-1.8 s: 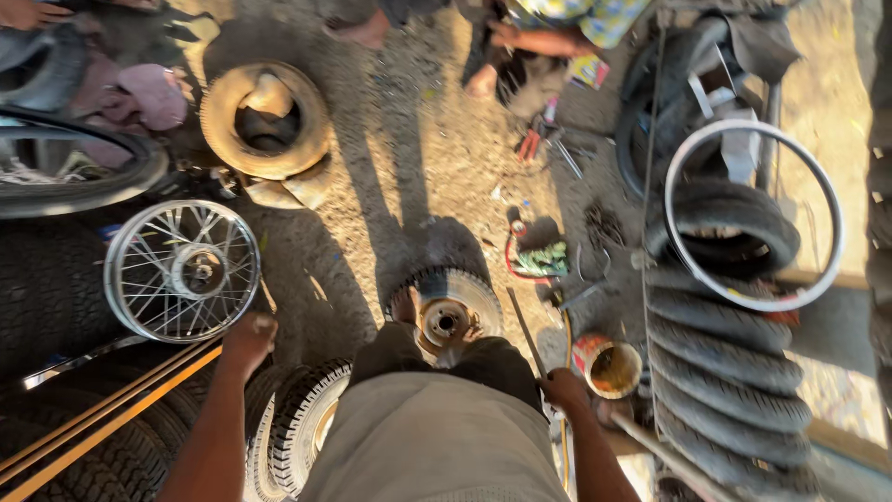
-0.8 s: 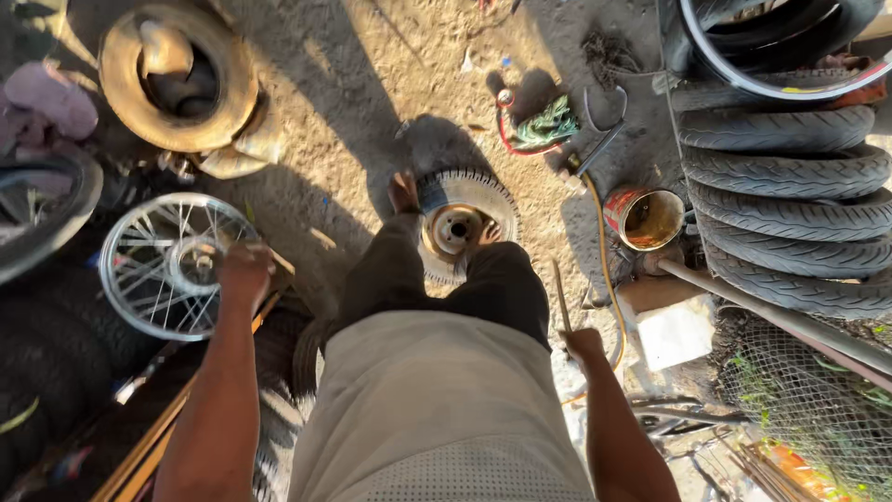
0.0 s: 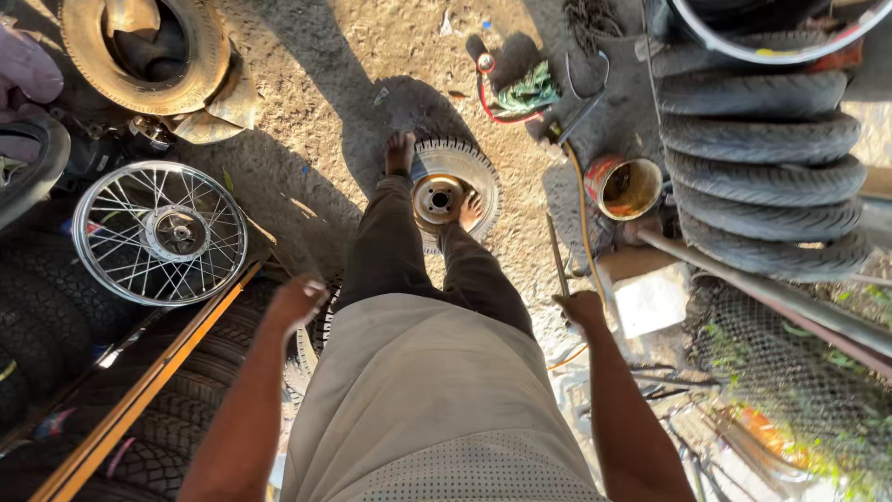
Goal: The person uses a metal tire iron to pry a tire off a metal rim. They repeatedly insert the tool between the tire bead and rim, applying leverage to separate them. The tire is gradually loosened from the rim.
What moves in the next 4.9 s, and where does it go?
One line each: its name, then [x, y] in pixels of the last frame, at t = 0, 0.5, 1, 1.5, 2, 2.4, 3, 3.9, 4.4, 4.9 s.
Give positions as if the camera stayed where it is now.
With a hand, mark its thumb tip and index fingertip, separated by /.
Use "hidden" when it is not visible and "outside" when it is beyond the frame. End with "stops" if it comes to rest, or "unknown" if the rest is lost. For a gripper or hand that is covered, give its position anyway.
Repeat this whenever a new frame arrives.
long metal tire iron: [557, 262] [552, 265] [533, 238] [541, 235] [482, 236] [446, 238] [442, 250] [434, 239] [435, 243] [439, 249]
left hand: [327, 288]/[324, 285] [311, 265]/[307, 257] [305, 267]/[304, 266] [336, 198]/[332, 189] [351, 199]/[348, 186] [404, 128]/[403, 125] [396, 144]/[395, 142] [431, 212]/[426, 219] [432, 217]/[419, 214] [438, 220]/[413, 212]
right hand: [547, 293]/[558, 305] [547, 302]/[563, 318] [535, 286]/[547, 291] [538, 279]/[549, 289] [495, 276]/[508, 285] [448, 278]/[454, 284] [435, 290]/[446, 300] [435, 277]/[445, 285] [434, 274]/[444, 281] [450, 292]/[457, 298]

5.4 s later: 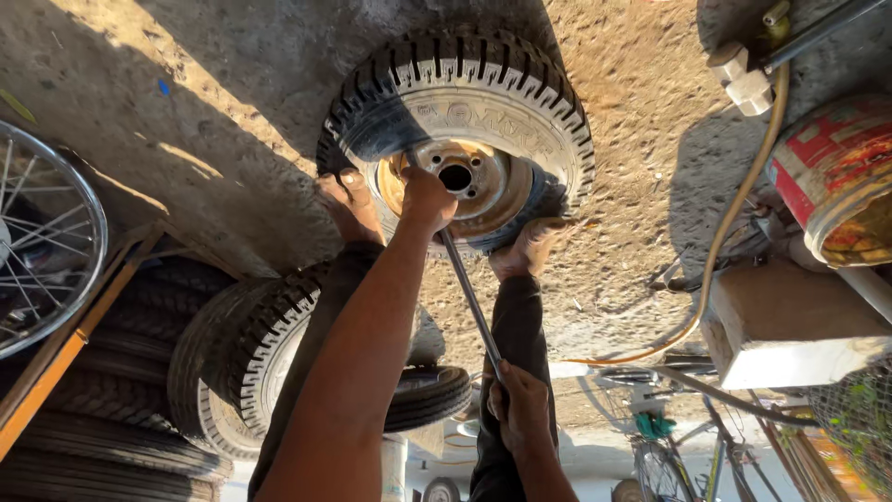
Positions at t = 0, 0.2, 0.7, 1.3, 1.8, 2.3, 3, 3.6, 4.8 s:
long metal tire iron: [459, 272] [449, 279] [442, 280] [398, 283] [375, 267] [382, 245] [343, 210] [306, 174] [396, 231]
left hand: [449, 199]/[433, 181] [439, 202]/[430, 190] [442, 203]/[418, 196] [420, 452]/[390, 387] [376, 385]/[376, 336] [428, 326]/[387, 293] [312, 249]/[290, 240] [229, 151]/[206, 168] [386, 292]/[387, 260]
right hand: [501, 365]/[487, 379] [480, 371]/[467, 383] [473, 372]/[464, 404] [404, 393]/[377, 411] [405, 336]/[371, 309] [369, 239]/[334, 208] [307, 182]/[256, 176] [255, 148]/[218, 156] [390, 257]/[372, 266]

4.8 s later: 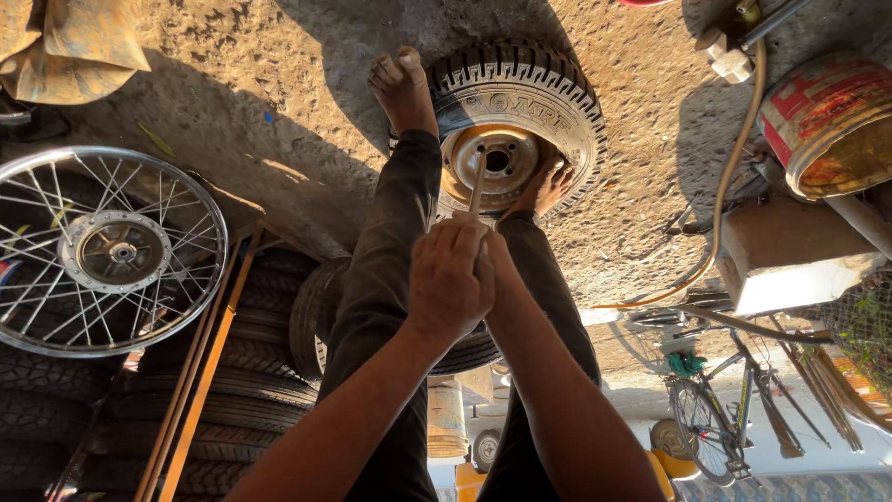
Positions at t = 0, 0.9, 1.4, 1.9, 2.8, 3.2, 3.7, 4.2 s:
long metal tire iron: [474, 206] [507, 238] [500, 253] [483, 280] [489, 182] [487, 181] [486, 208] [511, 230]
left hand: [481, 243]/[478, 224] [546, 310]/[540, 284] [531, 338]/[525, 306] [491, 186]/[483, 195] [493, 150]/[482, 164] [487, 150]/[481, 148] [488, 165]/[468, 153] [505, 174]/[480, 157]
right hand: [464, 225]/[453, 233] [489, 260]/[477, 262] [489, 284]/[485, 293] [475, 300]/[482, 322] [485, 231]/[491, 250] [487, 228]/[492, 247] [463, 282]/[466, 289] [535, 311]/[528, 310]

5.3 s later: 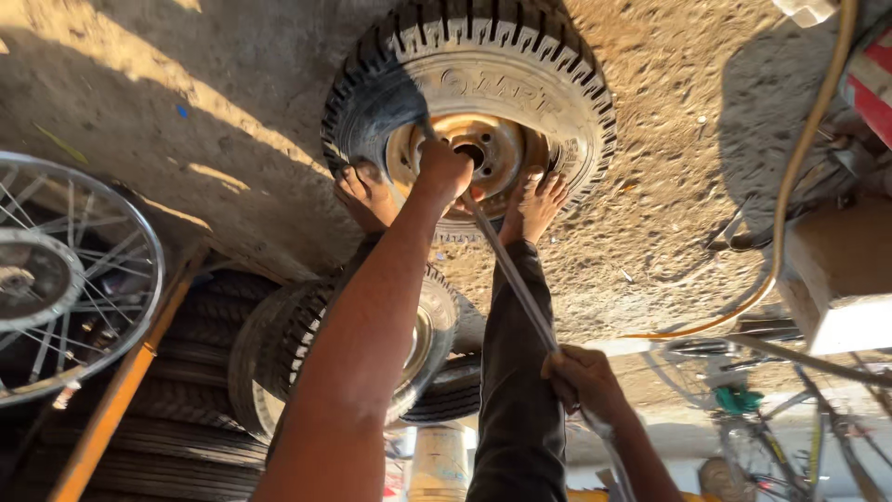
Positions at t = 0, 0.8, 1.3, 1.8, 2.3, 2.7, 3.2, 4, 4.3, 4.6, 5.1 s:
long metal tire iron: [505, 265] [416, 270] [421, 245] [359, 203] [328, 171] [390, 163] [397, 197] [444, 248] [456, 262] [453, 258] [441, 250]
left hand: [465, 158]/[443, 152] [441, 429]/[406, 346] [440, 329]/[422, 302] [326, 245]/[307, 243] [258, 173]/[241, 177] [296, 160]/[299, 158] [369, 242]/[352, 227] [462, 329]/[438, 278] [465, 361]/[442, 310] [456, 377]/[442, 322] [468, 357]/[458, 302]
right hand: [558, 350]/[550, 372] [422, 362]/[399, 372] [402, 267]/[365, 266] [303, 194]/[263, 199] [278, 159]/[233, 154] [298, 153]/[288, 161] [377, 212]/[351, 216] [371, 285]/[380, 276] [383, 297]/[386, 286] [375, 291]/[374, 286] [392, 258]/[387, 253]

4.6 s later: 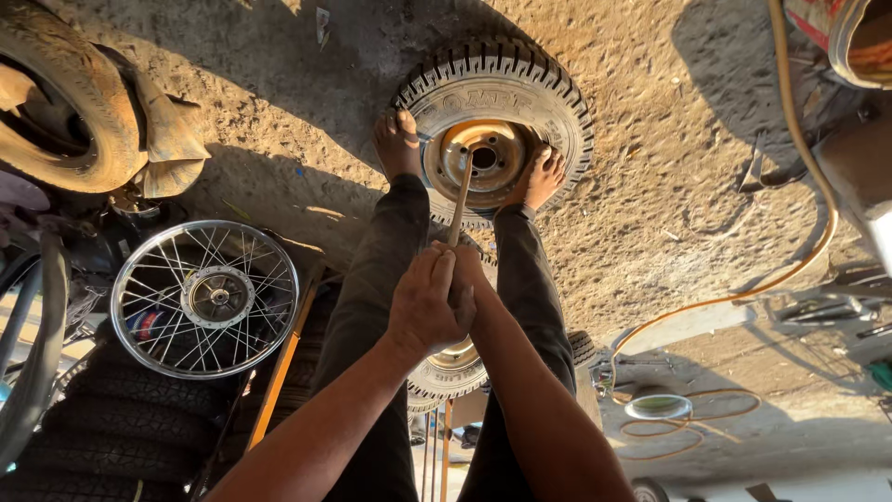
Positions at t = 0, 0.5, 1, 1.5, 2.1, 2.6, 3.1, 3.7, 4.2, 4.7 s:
long metal tire iron: [457, 216] [441, 207] [465, 225] [498, 211] [495, 195] [494, 187] [500, 190] stops
left hand: [463, 286]/[448, 252] [456, 261]/[445, 229] [515, 280]/[509, 259] [494, 170]/[486, 171] [472, 139]/[469, 150] [468, 130]/[467, 142] [482, 142]/[481, 147] [481, 235]/[478, 241] [458, 196]/[453, 197] [463, 193]/[453, 194]
right hand: [422, 257]/[423, 256] [428, 231]/[426, 230] [482, 249]/[470, 251] [518, 272]/[526, 280] [536, 250]/[538, 261] [540, 237]/[546, 255] [536, 232]/[550, 248] [568, 163]/[571, 168] unknown

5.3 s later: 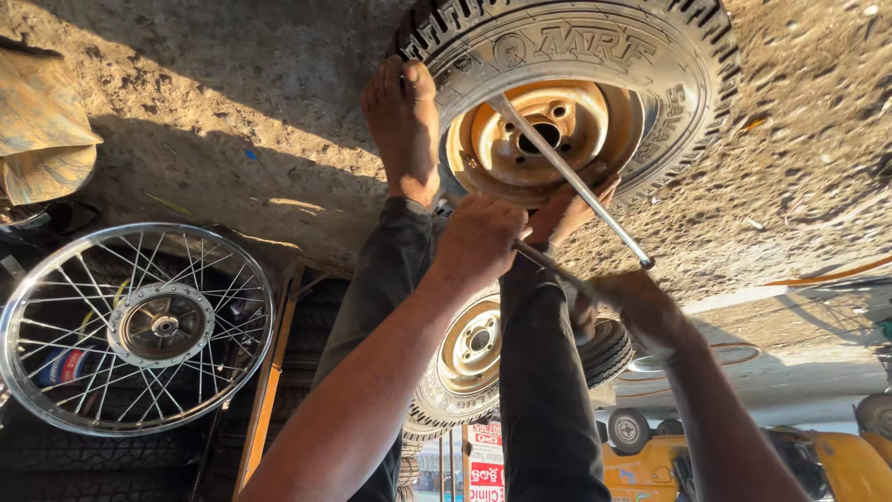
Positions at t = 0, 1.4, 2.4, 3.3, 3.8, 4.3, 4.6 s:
long metal tire iron: [571, 179] [565, 190] [546, 159] [546, 180] [546, 191] [554, 191] [559, 215]
short dark metal bar: [551, 266] [503, 127] [503, 119] [479, 149] stops
left hand: [517, 235]/[517, 222] [484, 154]/[470, 152] [487, 129]/[469, 109] unknown
right hand: [596, 284]/[585, 311] [609, 275]/[630, 299] [590, 224]/[600, 240] [713, 278]/[678, 277] [666, 225]/[623, 228] [671, 227]/[608, 226] [669, 256]/[608, 260]

